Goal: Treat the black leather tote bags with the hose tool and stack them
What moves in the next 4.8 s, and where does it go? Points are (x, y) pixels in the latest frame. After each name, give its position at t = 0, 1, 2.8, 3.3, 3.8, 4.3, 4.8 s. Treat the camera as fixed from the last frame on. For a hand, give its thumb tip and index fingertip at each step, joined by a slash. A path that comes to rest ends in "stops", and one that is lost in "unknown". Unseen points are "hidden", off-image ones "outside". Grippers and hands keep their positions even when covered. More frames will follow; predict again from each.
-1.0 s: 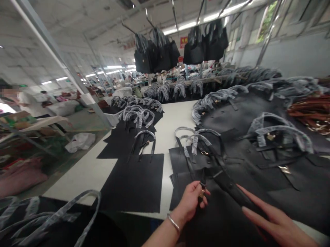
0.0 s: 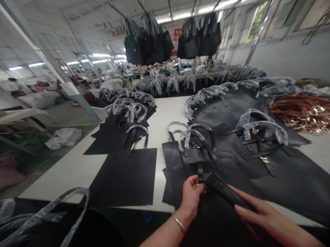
black hose tool: (227, 194) (257, 196) (324, 171) (291, 185) (230, 186) (221, 177) (207, 171)
black leather tote bag: (210, 209) (212, 208) (250, 188) (206, 198) (202, 207) (204, 204) (204, 202)
left hand: (208, 184)/(204, 179) (198, 178)/(198, 165) (215, 129)/(220, 143) (186, 150)/(181, 157) (201, 190)/(202, 182) (203, 193)/(205, 186) (205, 197)/(206, 193)
right hand: (234, 205)/(223, 186) (262, 204)/(257, 188) (317, 171)/(314, 160) (295, 194)/(292, 179) (225, 183)/(221, 175) (218, 177)/(215, 169) (203, 172)/(202, 165)

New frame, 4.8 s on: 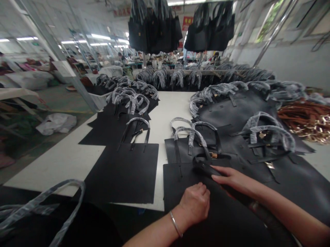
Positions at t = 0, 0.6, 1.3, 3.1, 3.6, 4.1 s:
black hose tool: (214, 174) (196, 180) (219, 179) (194, 171) hidden hidden
black leather tote bag: (207, 204) (208, 208) (211, 208) (208, 207) (205, 191) (134, 166)
left hand: (209, 200)/(210, 196) (210, 207)/(208, 204) (210, 205)/(208, 204) (204, 199)/(207, 196) (188, 169)/(182, 161) (139, 134)/(138, 131)
right hand: (211, 175)/(207, 166) (193, 185)/(188, 174) (217, 182)/(214, 172) (195, 180)/(188, 162) unknown

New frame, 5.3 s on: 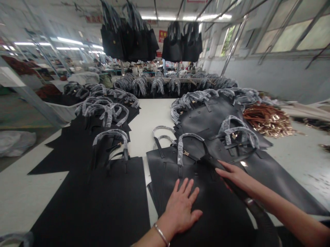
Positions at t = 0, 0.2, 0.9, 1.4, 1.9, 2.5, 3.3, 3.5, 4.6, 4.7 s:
black hose tool: (219, 169) (222, 178) (212, 180) (207, 178) (198, 180) (182, 176) (186, 167) (195, 177) (196, 192) (194, 187)
black leather tote bag: (206, 202) (207, 210) (207, 215) (206, 212) (203, 208) (201, 205) (198, 204) (197, 205) (197, 212) (197, 212)
left hand: (205, 214)/(201, 189) (210, 217)/(204, 192) (195, 191)/(197, 186) (195, 199)/(198, 195) (196, 202)/(198, 199) (197, 204)/(197, 197) (186, 190)/(187, 190) (167, 178)/(168, 175) (163, 178)/(162, 173) (165, 182)/(163, 175)
right hand: (216, 170)/(214, 163) (220, 180)/(217, 170) (213, 188)/(208, 175) (203, 183)/(200, 171) (193, 179)/(191, 177) (176, 177)/(175, 173) (182, 173)/(181, 161) (193, 183)/(191, 170) (198, 199)/(192, 180) (194, 196)/(188, 178)

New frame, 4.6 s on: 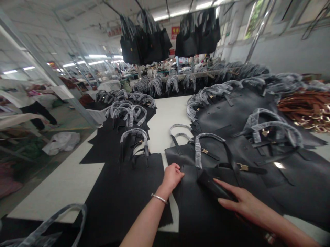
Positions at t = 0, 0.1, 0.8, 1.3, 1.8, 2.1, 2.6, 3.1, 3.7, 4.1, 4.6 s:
black hose tool: (217, 190) (214, 185) (198, 174) (247, 189) (253, 199) (255, 199) (254, 196) (245, 193) (250, 187) (257, 194) (260, 212)
black leather tote bag: (219, 211) (219, 211) (217, 207) (223, 209) (226, 205) (225, 202) (224, 208) (227, 216) (230, 219) (235, 224) (235, 230)
left hand: (182, 174)/(180, 170) (184, 178)/(181, 172) (185, 181)/(179, 171) (192, 169)/(193, 166) (229, 164)/(231, 162) (216, 151)/(214, 150) (207, 152)/(203, 153) (210, 161)/(206, 164) (211, 168)/(212, 171) (224, 186)/(218, 187) (220, 188)/(216, 192)
right hand: (219, 197)/(212, 178) (215, 193)/(208, 176) (193, 176)/(191, 168) (245, 200)/(240, 176) (255, 211)/(250, 187) (256, 211)/(251, 187) (255, 208)/(251, 185) (249, 208)/(236, 178) (249, 202)/(238, 175) (258, 209)/(248, 181) (266, 234)/(249, 196)

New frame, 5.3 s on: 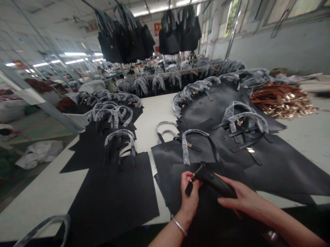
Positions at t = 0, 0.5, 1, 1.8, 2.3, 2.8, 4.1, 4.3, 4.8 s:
black hose tool: (218, 185) (222, 176) (296, 188) (293, 228) (279, 212) (312, 219) (319, 226) (301, 218) (286, 218)
black leather tote bag: (209, 206) (208, 204) (208, 204) (189, 179) (189, 177) (189, 177) (189, 174) (190, 175) (191, 178)
left hand: (198, 177)/(193, 175) (202, 190)/(207, 184) (217, 188)/(218, 172) (204, 154)/(195, 144) (242, 188)/(244, 188) (247, 199)/(241, 197) (249, 197)/(247, 198) (240, 182)/(245, 187) (234, 184)/(244, 184)
right hand: (218, 195)/(210, 172) (223, 190)/(218, 167) (283, 194)/(282, 176) (288, 236)/(273, 214) (274, 217)/(267, 206) (301, 221)/(298, 205) (307, 231)/(302, 206) (293, 225)/(286, 202) (278, 222)/(270, 213)

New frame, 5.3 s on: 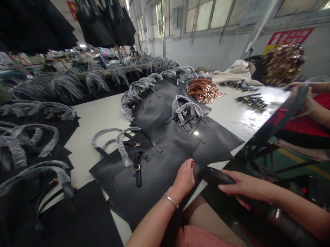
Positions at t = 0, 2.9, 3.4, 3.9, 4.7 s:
black hose tool: (222, 180) hidden (166, 160) (174, 165) (162, 175)
black leather tote bag: (157, 187) (167, 193) (167, 194) (170, 197) (169, 194)
left hand: (193, 169)/(196, 164) (160, 191)/(154, 179) (175, 197)/(166, 180) (175, 201)/(169, 186) (174, 201)/(172, 193)

